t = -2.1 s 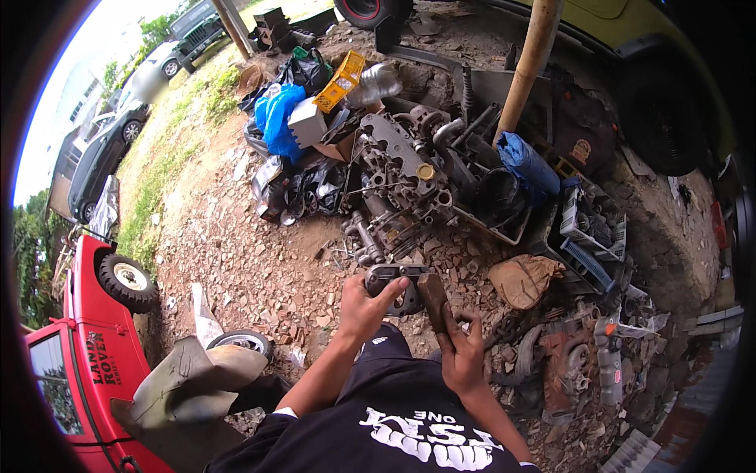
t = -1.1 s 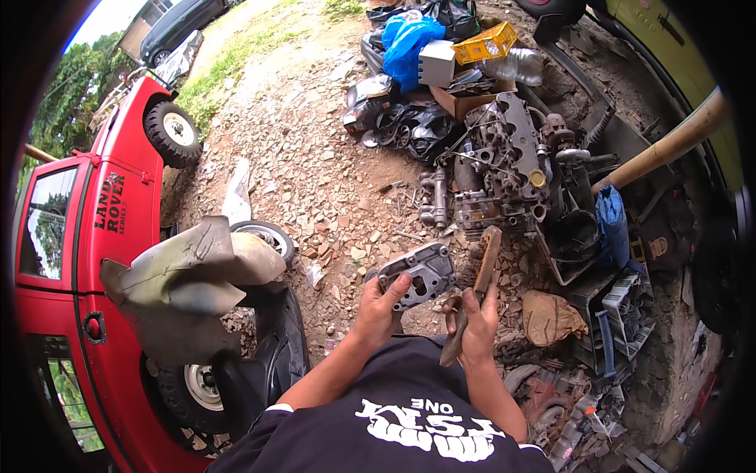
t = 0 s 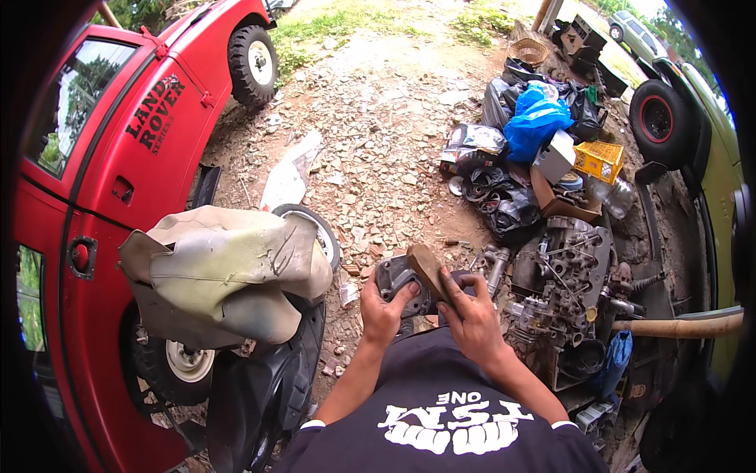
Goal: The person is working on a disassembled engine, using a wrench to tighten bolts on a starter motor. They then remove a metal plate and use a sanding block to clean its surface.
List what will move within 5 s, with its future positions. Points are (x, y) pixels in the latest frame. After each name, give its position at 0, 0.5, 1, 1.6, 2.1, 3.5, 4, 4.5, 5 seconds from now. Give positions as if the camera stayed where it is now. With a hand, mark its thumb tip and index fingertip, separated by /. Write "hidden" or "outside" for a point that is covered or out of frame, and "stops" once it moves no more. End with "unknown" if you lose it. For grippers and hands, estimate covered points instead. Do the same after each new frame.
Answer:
metal plate with central opening: (404, 285) (418, 201) (441, 102) (506, 95) (519, 126) (519, 385) (530, 445) (570, 448) (561, 452)
wooden wire brush: (435, 281) (434, 176) (467, 101) (523, 104) (515, 136) (511, 415) (527, 468) outside (561, 467)
left hand: (419, 286)/(410, 267) (428, 200)/(415, 187) (448, 103)/(439, 97) (514, 97)/(514, 99) (521, 132)/(527, 137) (519, 392)/(523, 397) (529, 450)/(531, 451) (573, 447)/(578, 441) (555, 459)/(564, 440)
right hand: (445, 304)/(447, 267) (441, 199)/(440, 165) (467, 120)/(472, 96) (514, 112)/(533, 102) (499, 136)/(524, 144) (500, 400)/(514, 424) (519, 460)/outside outside (564, 463)/(563, 457)

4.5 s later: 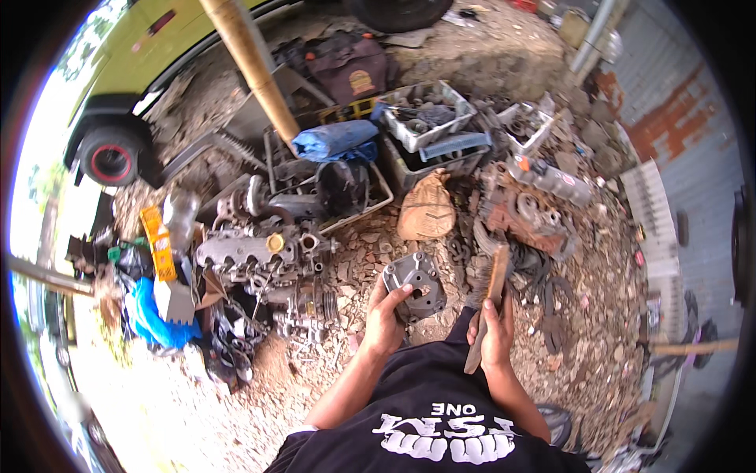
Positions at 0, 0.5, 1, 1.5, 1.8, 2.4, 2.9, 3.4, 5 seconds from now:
metal plate with central opening: (415, 286) (431, 277) (405, 292) (364, 354) (379, 339) (445, 315) (440, 291) (443, 322) (421, 303)
wooden wire brush: (491, 302) (463, 241) (411, 237) (363, 318) (350, 329) (389, 234) (421, 271) (390, 300) (397, 285)
left hand: (409, 288)/(404, 264) (440, 295)/(411, 280) (402, 291)/(391, 289) (361, 341)/(355, 343) (372, 335)/(366, 339) (442, 319)/(439, 326) (440, 293)/(438, 297) (445, 323)/(446, 327) (430, 316)/(424, 318)
right hand: (487, 300)/(495, 279) (452, 252)/(447, 241) (425, 255)/(403, 230) (384, 314)/(345, 312) (370, 324)/(334, 328) (380, 242)/(383, 241) (414, 280)/(418, 280) (382, 309)/(388, 307) (397, 276)/(391, 289)

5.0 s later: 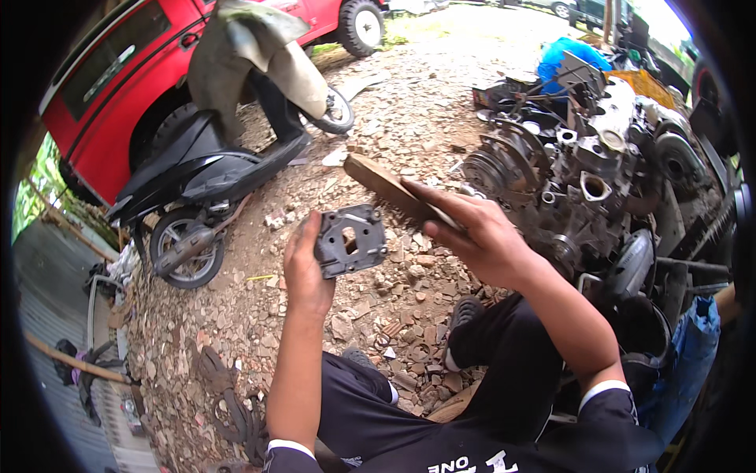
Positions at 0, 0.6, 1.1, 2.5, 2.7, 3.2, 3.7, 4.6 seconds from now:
metal plate with central opening: (350, 240) (378, 237) (370, 243) (376, 240) (384, 244) (370, 240) (361, 237) (381, 243)
wooden wire brush: (408, 201) (414, 219) (394, 222) (404, 219) (396, 209) (390, 210) (388, 216) (415, 208)
left hand: (310, 215)/(325, 214) (341, 213)/(362, 212) (338, 215)/(354, 222) (359, 224)/(369, 218) (371, 227)/(375, 220) (358, 227)/(362, 218) (347, 223)/(353, 215) (363, 230)/(382, 217)
right hand: (427, 225)/(409, 176) (430, 247)/(417, 212) (412, 249)/(397, 214) (416, 247)/(408, 211) (412, 237)/(401, 200) (406, 240)/(396, 204) (406, 246)/(395, 209) (419, 225)/(422, 191)

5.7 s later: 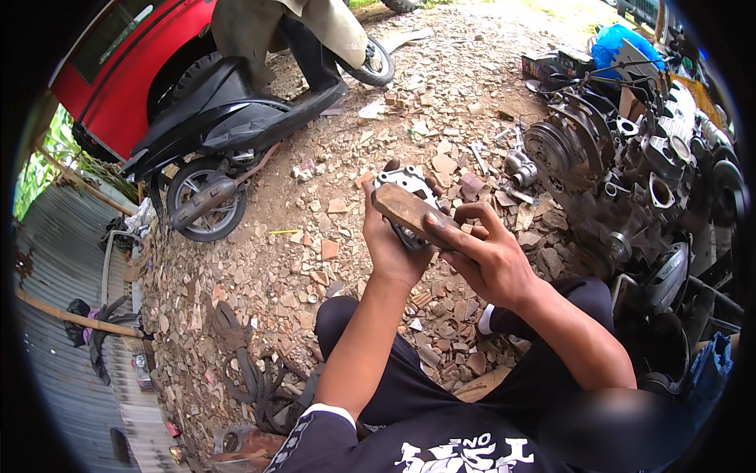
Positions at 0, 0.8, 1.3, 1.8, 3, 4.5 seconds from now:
metal plate with central opening: (408, 207) (426, 226) (433, 220) (403, 220) (413, 221) (413, 215)
wooden wire brush: (425, 222) (435, 211) (474, 186) (475, 186) (478, 186) (419, 208)
left hand: (362, 187)/(395, 164) (385, 188)/(435, 170) (392, 190)/(421, 164) (354, 197)/(383, 172) (356, 202)/(398, 170) (365, 201)/(408, 174)
right hand: (448, 258)/(429, 223) (460, 248)/(446, 205) (479, 198)/(476, 168) (478, 183)/(475, 164) (476, 221)/(485, 170) (435, 250)/(429, 201)

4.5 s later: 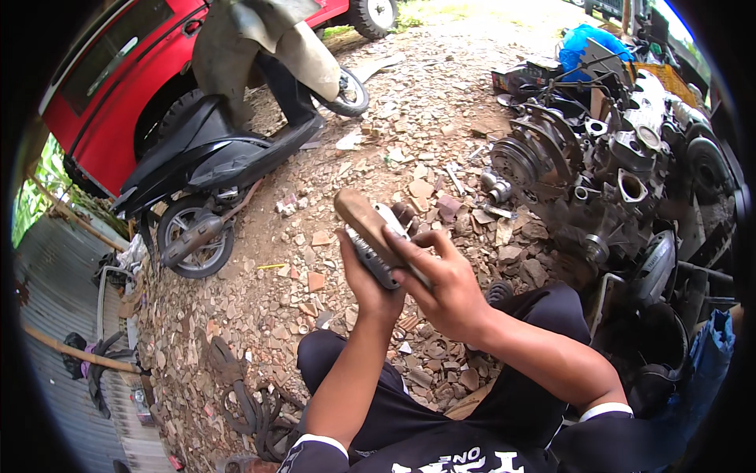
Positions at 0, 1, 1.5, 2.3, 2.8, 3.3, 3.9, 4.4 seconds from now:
metal plate with central opening: (380, 244) (383, 245) (380, 247) (367, 246) (372, 246) (384, 255) (405, 251) (391, 250)
wooden wire brush: (380, 238) (412, 224) (393, 243) (384, 267) (414, 231) (412, 242) (422, 214) (414, 237)
left hand: (333, 235)/(373, 206) (344, 228)/(372, 204) (339, 223)/(371, 205) (323, 222)/(355, 201) (327, 224)/(361, 202) (350, 224)/(376, 205) (364, 226)/(394, 209) (361, 219)/(382, 208)
right hand: (399, 275)/(389, 230) (418, 255)/(414, 213) (407, 278)/(398, 236) (409, 302)/(393, 260) (423, 258)/(420, 219) (418, 277)/(413, 233) (423, 245)/(428, 203) (420, 266)/(418, 222)

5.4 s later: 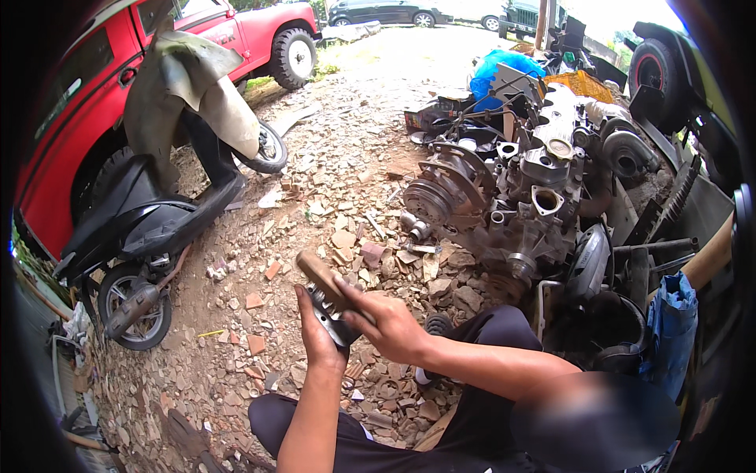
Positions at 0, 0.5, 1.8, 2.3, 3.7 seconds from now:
metal plate with central opening: (332, 315) (316, 304) (338, 312) (299, 313) (328, 357)
wooden wire brush: (334, 289) (335, 312) (333, 279) (387, 302) (375, 331)
left hand: (295, 287)/(331, 276) (274, 282)/(305, 269) (293, 289)/(328, 271) (253, 297)/(288, 269) (319, 359)/(335, 354)
right hand: (348, 315)/(338, 277) (354, 337)/(339, 299) (347, 308)/(338, 266) (382, 308)/(380, 281) (369, 327)/(375, 334)

